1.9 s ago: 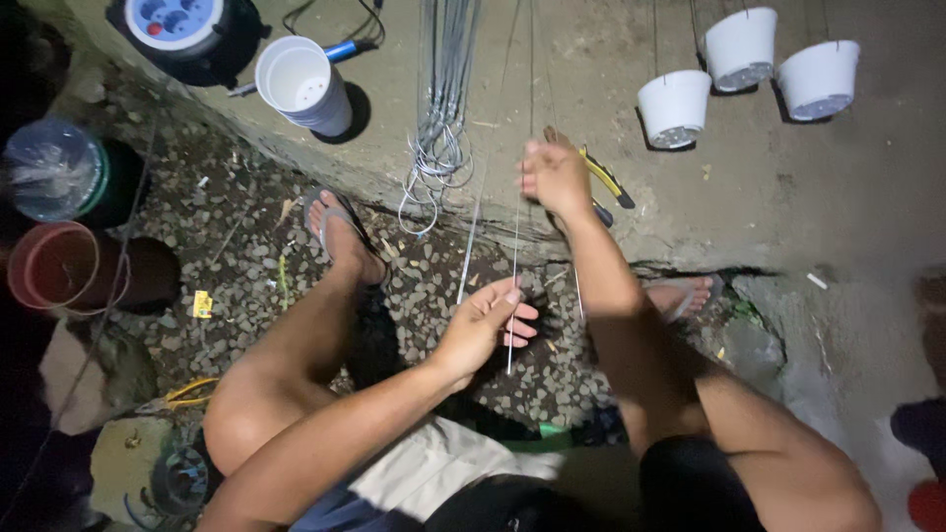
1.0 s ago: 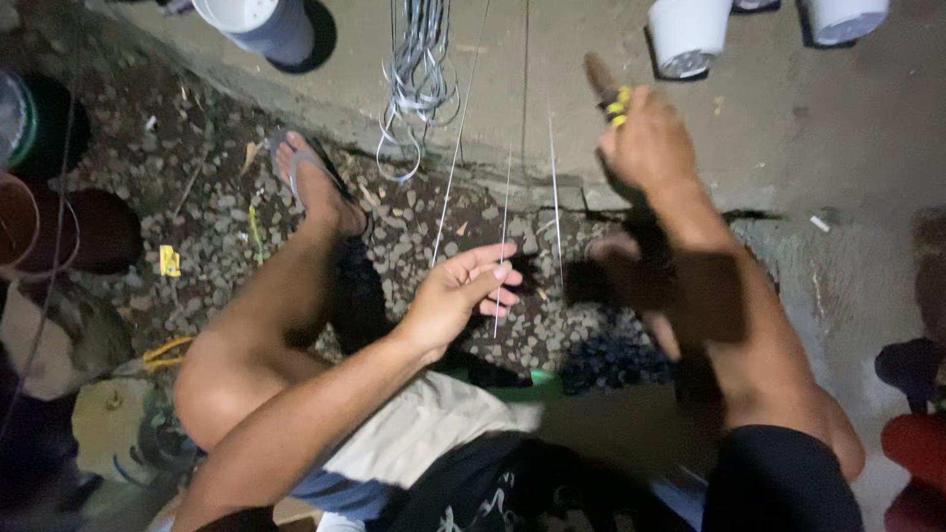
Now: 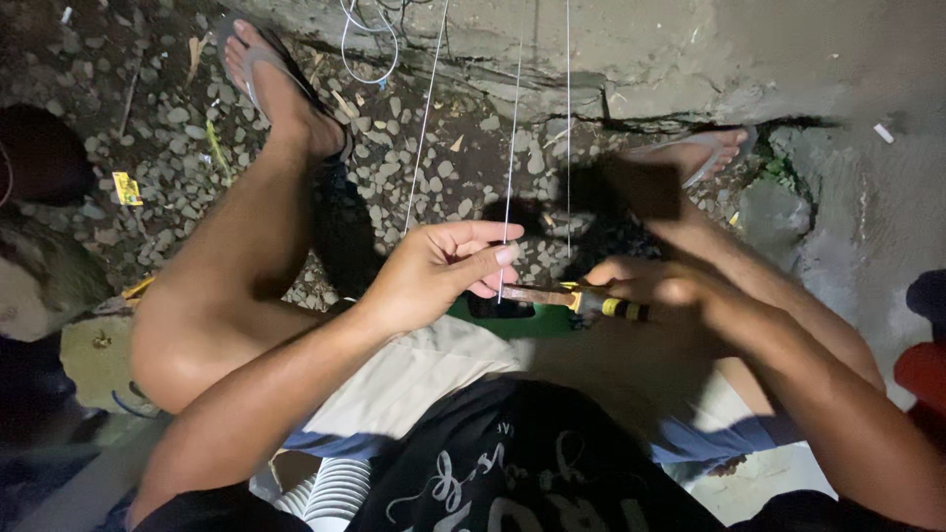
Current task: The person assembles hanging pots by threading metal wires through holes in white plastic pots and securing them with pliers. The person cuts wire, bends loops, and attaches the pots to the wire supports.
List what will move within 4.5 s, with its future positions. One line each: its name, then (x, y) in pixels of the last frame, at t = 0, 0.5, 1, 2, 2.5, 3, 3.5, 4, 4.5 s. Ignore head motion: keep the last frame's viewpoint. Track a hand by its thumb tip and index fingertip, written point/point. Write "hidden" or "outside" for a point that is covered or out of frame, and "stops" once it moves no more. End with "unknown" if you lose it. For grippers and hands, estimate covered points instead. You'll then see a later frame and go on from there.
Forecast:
yellow and black pliers: (579, 301) (581, 307) (578, 309) (577, 305) (569, 303) (573, 296) (561, 283) stops
three-strand wire hanger: (513, 140) (516, 147) (514, 146) (520, 135) (528, 135) (522, 129) (506, 115) (502, 113) (523, 106)
left hand: (503, 256)/(519, 236) (505, 261)/(520, 237) (505, 263)/(518, 238) (507, 272)/(520, 253) (511, 272)/(523, 257) (510, 273)/(521, 253) (533, 282)/(540, 270) (523, 272)/(536, 275) (512, 263)/(528, 275)
right hand: (611, 301)/(593, 302) (618, 314)/(595, 305) (611, 301)/(590, 297) (617, 336)/(599, 317) (601, 340)/(583, 318) (590, 326)/(572, 301) (578, 328)/(562, 299) (587, 329)/(569, 294) (582, 326)/(568, 288)

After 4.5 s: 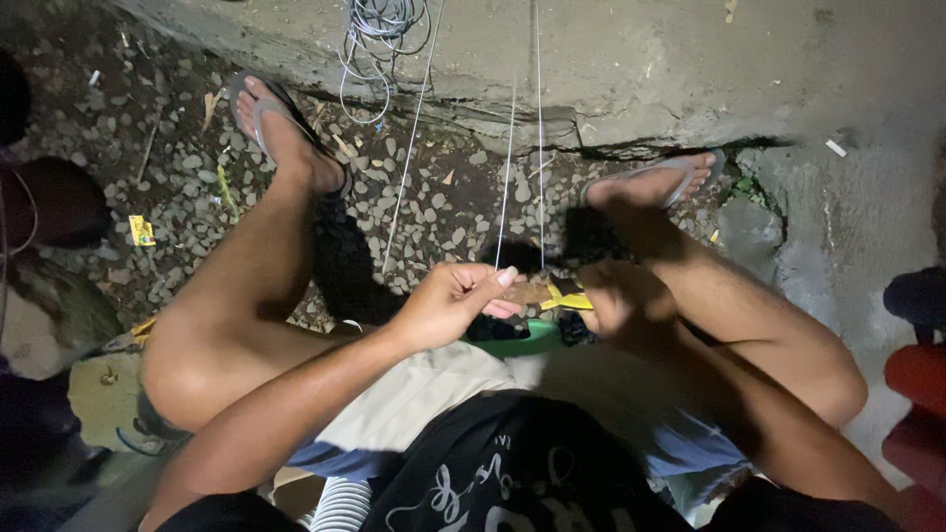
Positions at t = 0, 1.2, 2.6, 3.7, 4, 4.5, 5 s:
yellow and black pliers: (556, 297) (617, 129) (634, 50) (634, 50) (646, 36) (685, 70) (585, 301)
three-strand wire hanger: (511, 136) (495, 115) outside (537, 82) (534, 100) (536, 130) (532, 141)
left hand: (506, 276)/(522, 288) (491, 263)/(499, 264) (436, 238)/(464, 233) (525, 248)/(540, 235) (524, 251)/(539, 238) (522, 259)/(536, 241) (520, 264)/(533, 247)
right hand: (574, 337)/(559, 301) (602, 166)/(616, 134) (499, 171)/(479, 192) (539, 171)/(533, 180) (630, 88)/(692, 42) (681, 92)/(714, 76) (616, 329)/(602, 314)

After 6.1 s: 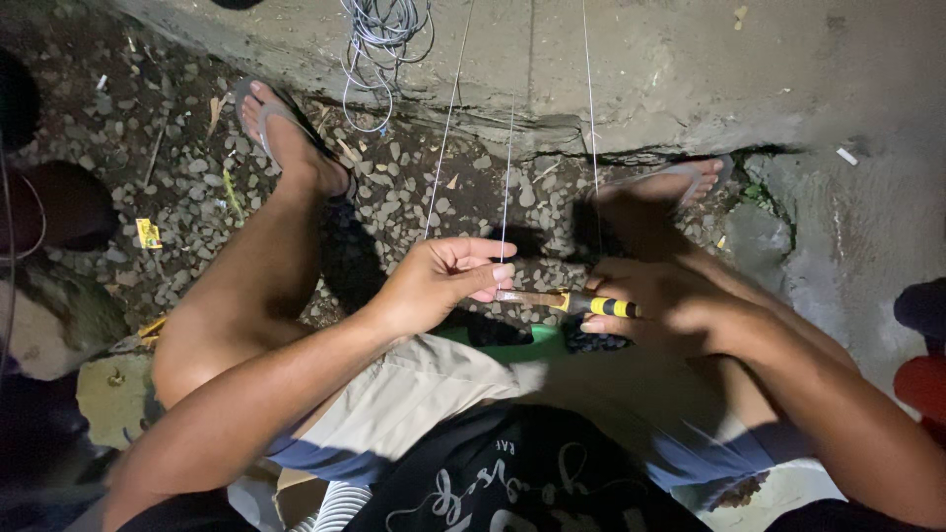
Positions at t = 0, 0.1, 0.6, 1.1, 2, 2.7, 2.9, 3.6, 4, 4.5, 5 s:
yellow and black pliers: (573, 303) (575, 302) (570, 306) (568, 297) (566, 278) (561, 314) (561, 312) (556, 303) (580, 271) (632, 35) (624, 35)
three-strand wire hanger: (511, 140) (511, 139) (521, 138) (509, 137) (505, 136) (509, 138) (509, 138) (512, 134) (501, 132) (499, 83) (494, 62)
right hand: (589, 329)/(591, 293) (590, 327)/(592, 299) (594, 337)/(588, 305) (591, 323)/(580, 287) (587, 290)/(573, 269) (581, 332)/(580, 351) (579, 326)/(582, 345) (562, 325)/(575, 330) (584, 284)/(592, 289) (609, 65)/(637, 40) (507, 185)/(497, 199)

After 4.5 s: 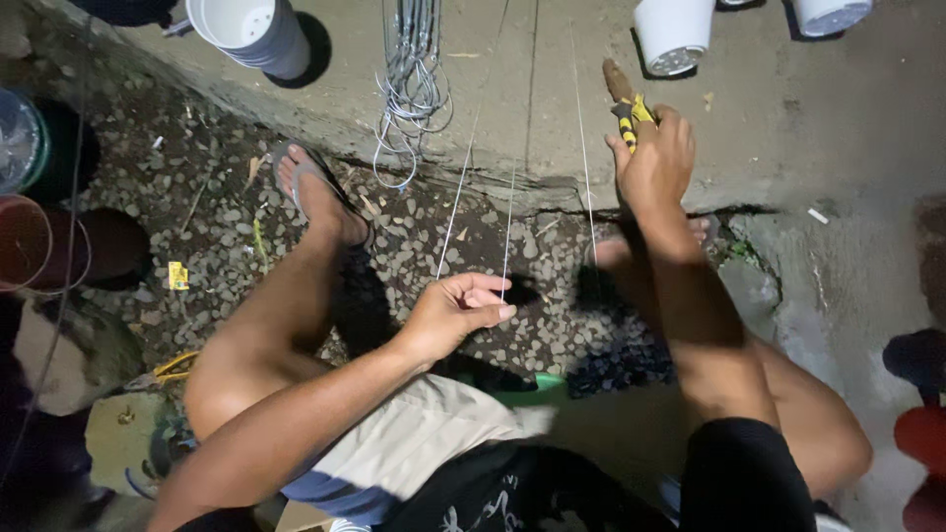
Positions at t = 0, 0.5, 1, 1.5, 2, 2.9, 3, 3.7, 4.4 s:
yellow and black pliers: (630, 114) (623, 114) (623, 114) (623, 114) (623, 114) (590, 309) (583, 329) (577, 324) (573, 328)
three-strand wire hanger: (514, 148) (511, 131) (498, 125) (526, 138) (523, 161) (523, 193) stops
left hand: (505, 313)/(507, 289) (504, 318)/(507, 294) (467, 288)/(470, 269) (456, 257)/(445, 235) (515, 286)/(525, 274) (515, 295)/(525, 285) (516, 294)/(525, 284) (514, 295)/(524, 285) (516, 289)/(520, 296)
right hand: (610, 137)/(634, 119) (516, 236)/(507, 247) (541, 194)/(519, 212) (514, 204)/(503, 220) (603, 140)/(661, 124) (605, 338)/(615, 319) (600, 362)/(594, 344) (590, 353)/(583, 336) (581, 352)/(581, 332)

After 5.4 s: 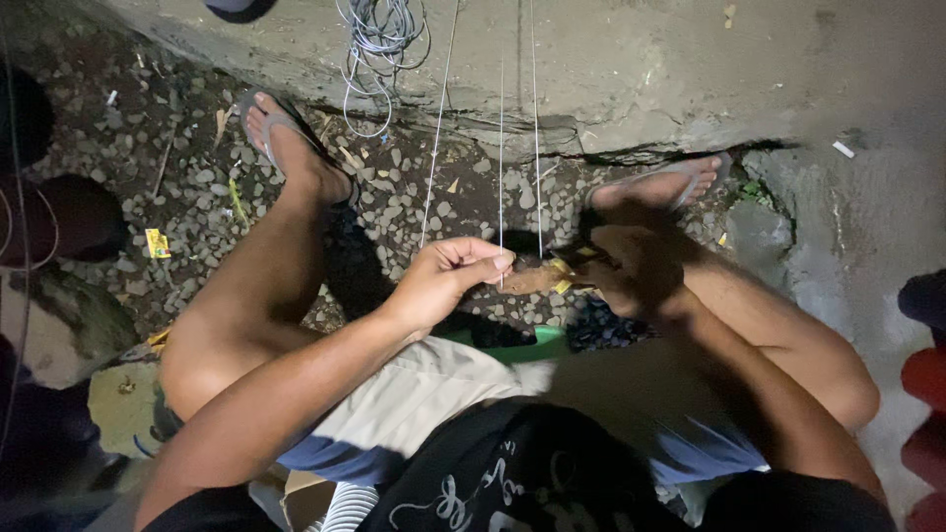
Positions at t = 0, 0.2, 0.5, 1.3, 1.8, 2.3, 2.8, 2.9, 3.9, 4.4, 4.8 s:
yellow and black pliers: (565, 275) (567, 275) (568, 294) (564, 304) (560, 303) (569, 298) (597, 21) (592, 21) (585, 15) stops
three-strand wire hanger: (501, 140) (502, 143) (505, 144) (504, 144) (508, 142) (502, 134) (507, 72) (508, 74) outside outside outside
left hand: (501, 264)/(509, 261) (501, 267)/(510, 265) (500, 265)/(508, 263) (500, 270)/(508, 268) (501, 270)/(507, 272) (497, 268)/(504, 269) (508, 285)/(515, 261) (509, 287)/(515, 262) outside outside outside
right hand: (581, 274)/(582, 253) (580, 278)/(571, 266) (577, 322)/(580, 316) (577, 327)/(580, 344) (568, 323)/(589, 335) (586, 318)/(593, 317) (583, 60)/(607, 39) (577, 57)/(601, 35) (489, 217)/(482, 216) (491, 218)/(490, 225) (520, 211)/(509, 206)

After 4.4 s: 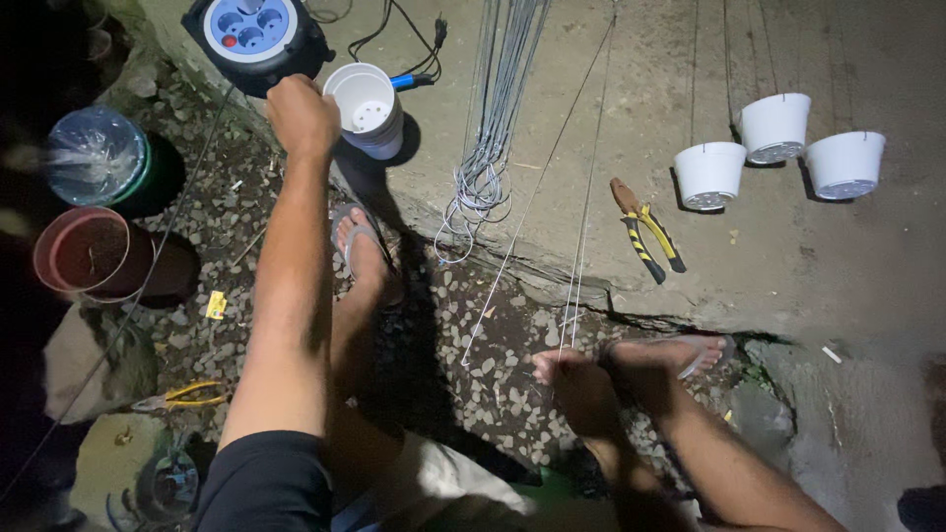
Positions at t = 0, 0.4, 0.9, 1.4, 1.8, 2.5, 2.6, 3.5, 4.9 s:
three-strand wire hanger: (581, 185) (596, 187) (608, 297) (604, 289) (596, 305) (584, 314) (585, 315) (581, 309) (544, 304)
white plastic pot: (361, 102) (351, 54) (506, 372) (547, 394) (538, 396) (558, 422) (557, 423) (545, 438) (522, 445)
left hand: (318, 99)/(316, 93) (302, 40)/(282, 14) (474, 334)/(476, 327) (510, 413)/(520, 375) (519, 405)/(520, 395) (543, 419)/(551, 408) (542, 421)/(549, 411) (549, 436)/(548, 422) (482, 387)/(500, 402)
right hand: (548, 362)/(541, 366) (575, 363)/(564, 355) (600, 390)/(591, 384) (604, 379)/(579, 390) (575, 379)/(576, 382) (559, 400)/(563, 388) (560, 400)/(562, 389) (548, 411)/(554, 399) (559, 426)/(552, 415)

